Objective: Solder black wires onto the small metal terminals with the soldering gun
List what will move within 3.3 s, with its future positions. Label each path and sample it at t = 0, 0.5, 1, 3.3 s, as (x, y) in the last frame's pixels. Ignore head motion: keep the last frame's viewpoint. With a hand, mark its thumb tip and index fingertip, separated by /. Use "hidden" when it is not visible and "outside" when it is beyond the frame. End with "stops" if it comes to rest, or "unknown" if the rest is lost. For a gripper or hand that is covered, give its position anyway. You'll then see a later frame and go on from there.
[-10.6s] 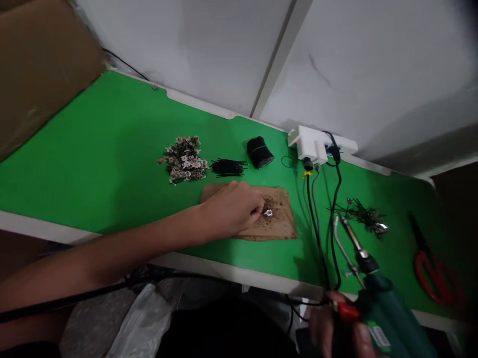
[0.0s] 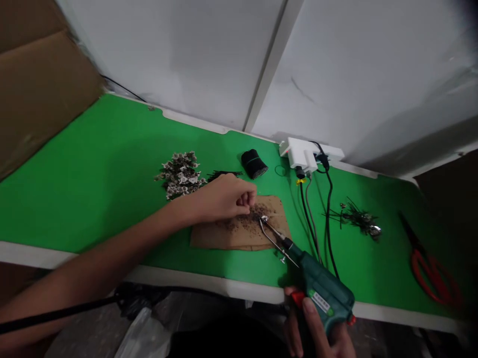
green soldering gun: hidden hidden (328, 289) outside
left hand: (246, 210)/(249, 210) (254, 214)/(254, 216) (255, 214)/(255, 214) (250, 213)/(253, 213)

